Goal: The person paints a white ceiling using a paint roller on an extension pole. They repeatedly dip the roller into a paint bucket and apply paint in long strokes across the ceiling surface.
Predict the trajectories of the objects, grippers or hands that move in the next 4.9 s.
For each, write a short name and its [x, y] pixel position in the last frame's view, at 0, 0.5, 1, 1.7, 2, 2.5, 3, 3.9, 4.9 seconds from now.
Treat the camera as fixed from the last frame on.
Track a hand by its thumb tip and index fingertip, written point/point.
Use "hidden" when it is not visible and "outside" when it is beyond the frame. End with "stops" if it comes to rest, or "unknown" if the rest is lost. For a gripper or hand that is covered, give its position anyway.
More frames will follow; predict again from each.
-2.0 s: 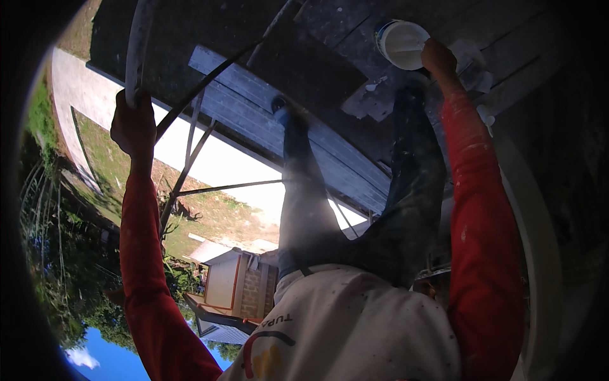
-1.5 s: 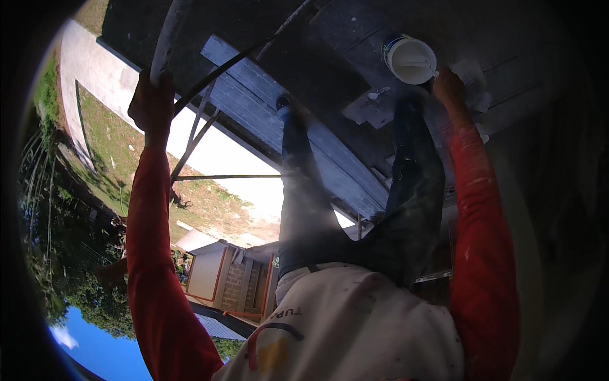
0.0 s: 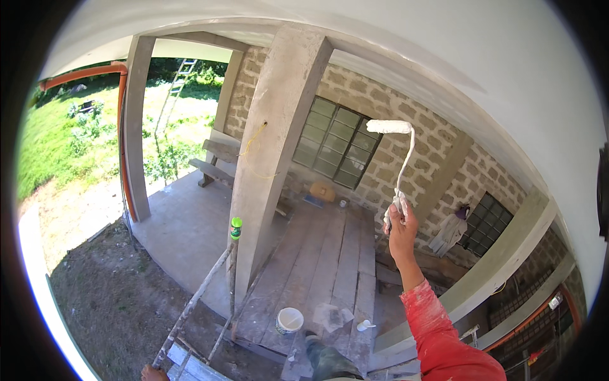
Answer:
small paint roller with long handle: [405, 164] [443, 94] [369, 47] [340, 33] [421, 66] [510, 143] [504, 133] [333, 25] [405, 59]
left hand: [155, 364]/[156, 372] [156, 364]/[155, 369] [163, 372]/[154, 367] [157, 369]/[155, 368] [157, 368]/[154, 367] [154, 363]/[153, 366] [158, 356]/[155, 356] [164, 359]/[163, 359] [161, 360]/[162, 361]
right hand: [396, 204]/[393, 195] [445, 143]/[450, 124] [391, 85]/[390, 68] [366, 67]/[366, 52] [440, 116]/[440, 96] [506, 183]/[512, 170] [504, 174]/[509, 160] [364, 58]/[359, 42] [428, 105]/[426, 85]

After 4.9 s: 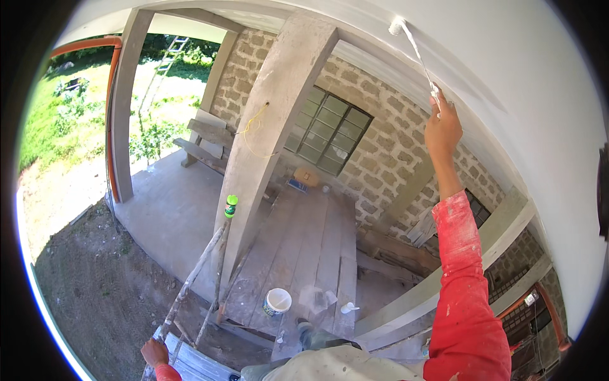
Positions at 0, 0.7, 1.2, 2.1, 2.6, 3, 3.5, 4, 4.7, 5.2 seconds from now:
small paint roller with long handle: [422, 63] [512, 154] [450, 79] outside [412, 44] [488, 119] [513, 149] [425, 52] outside [395, 31]
right hand: [435, 103]/[435, 87] [501, 189]/[508, 178] [464, 128]/[463, 105] [336, 23]/[329, 9] [435, 97]/[431, 74] [488, 167]/[494, 150] [506, 192]/[513, 179] [446, 105]/[444, 79] [335, 26]/[322, 6] [421, 80]/[414, 58]

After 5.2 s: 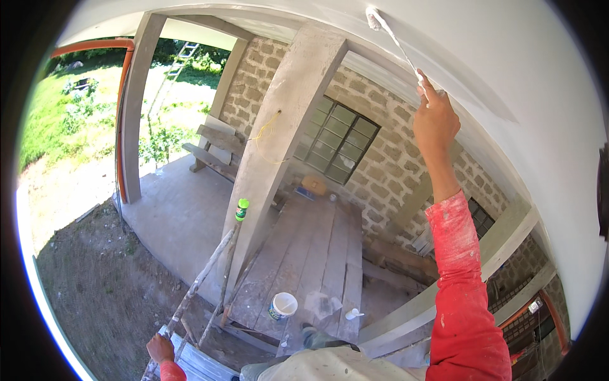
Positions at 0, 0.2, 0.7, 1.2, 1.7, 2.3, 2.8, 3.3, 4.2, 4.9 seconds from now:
small paint roller with long handle: [402, 50] [441, 78] [509, 152] [507, 149] [428, 69] [335, 20] [368, 37] [465, 108] [479, 122] [364, 36]
right hand: [425, 94]/[419, 74] [458, 132]/[456, 109] [505, 197]/[510, 184] [502, 192]/[508, 178] [447, 113]/[445, 95] [360, 49]/[353, 36] [389, 72]/[384, 56] [472, 150]/[474, 133] [484, 160]/[487, 145] [386, 66]/[380, 51]

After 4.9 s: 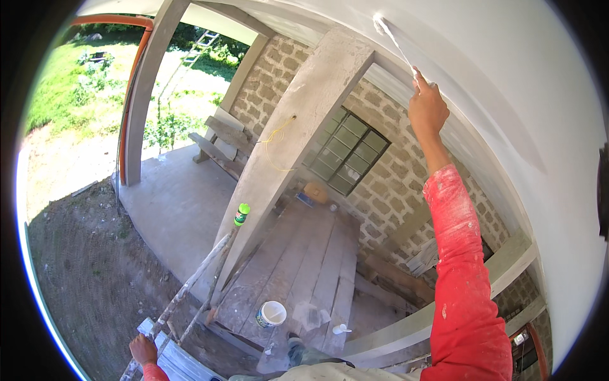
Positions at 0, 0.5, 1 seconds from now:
small paint roller with long handle: [401, 50] [368, 31] [459, 105]
right hand: [419, 88]/[415, 70] [389, 66]/[384, 49] [467, 148]/[469, 132]

